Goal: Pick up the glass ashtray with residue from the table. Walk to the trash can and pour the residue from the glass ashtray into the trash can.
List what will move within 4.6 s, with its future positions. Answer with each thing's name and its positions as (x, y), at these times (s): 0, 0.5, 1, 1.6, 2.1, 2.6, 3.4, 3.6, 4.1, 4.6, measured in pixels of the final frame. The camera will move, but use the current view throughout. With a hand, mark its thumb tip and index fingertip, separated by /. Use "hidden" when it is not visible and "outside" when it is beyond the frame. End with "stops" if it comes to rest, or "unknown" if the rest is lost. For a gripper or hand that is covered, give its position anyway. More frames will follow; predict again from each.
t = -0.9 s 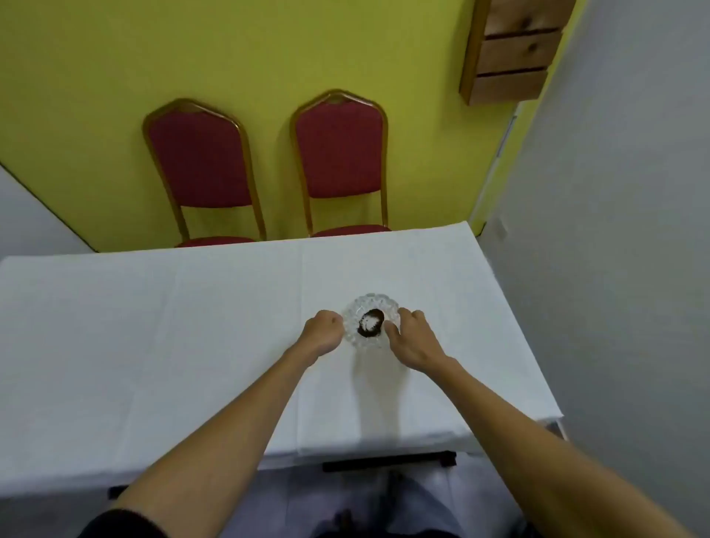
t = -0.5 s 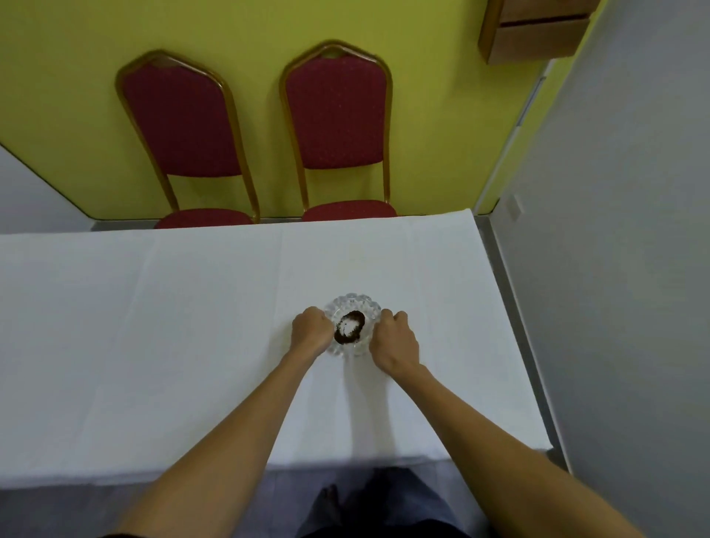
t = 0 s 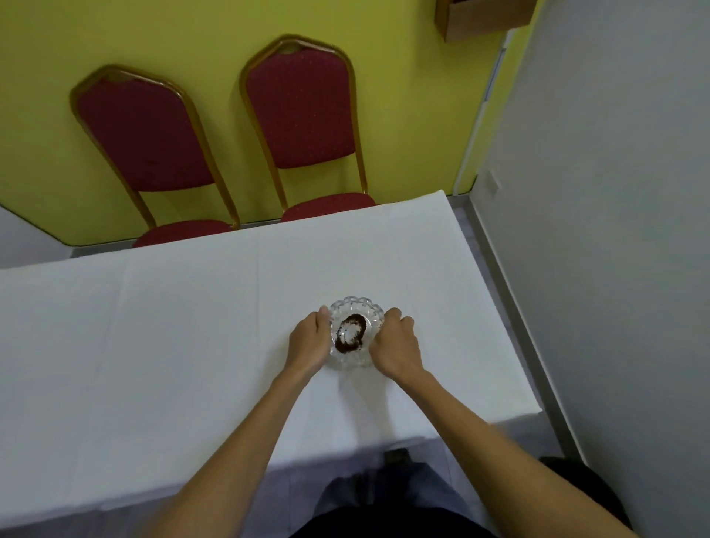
clear glass ashtray: (354, 332) (414, 378) (544, 525) outside outside (556, 516) (547, 498) (547, 499) (551, 503) (564, 512)
left hand: (322, 307)/(329, 334) (389, 344)/(388, 362) (526, 462)/(522, 468) outside (589, 507)/(576, 515) (545, 472)/(549, 470) (542, 477)/(552, 464) (542, 478)/(552, 464) (544, 483)/(550, 464) (559, 486)/(564, 486)
right hand: (383, 333)/(387, 327) (457, 388)/(454, 378) outside outside outside (554, 529)/(558, 528) (559, 514)/(548, 505) (560, 515)/(551, 509) (562, 521)/(550, 510) (561, 515)/(564, 514)

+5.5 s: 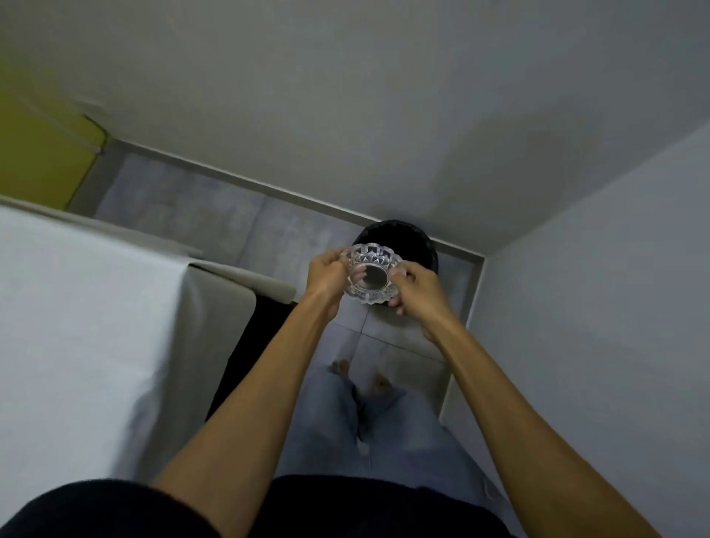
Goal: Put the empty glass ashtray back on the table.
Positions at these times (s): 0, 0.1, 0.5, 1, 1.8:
clear glass ashtray: (372, 274) (357, 272) (224, 306) outside outside
left hand: (348, 263)/(358, 257) (330, 263)/(340, 253) (192, 308)/(194, 296) outside outside
right hand: (394, 270)/(387, 271) (384, 268)/(375, 267) (245, 278)/(240, 270) outside outside

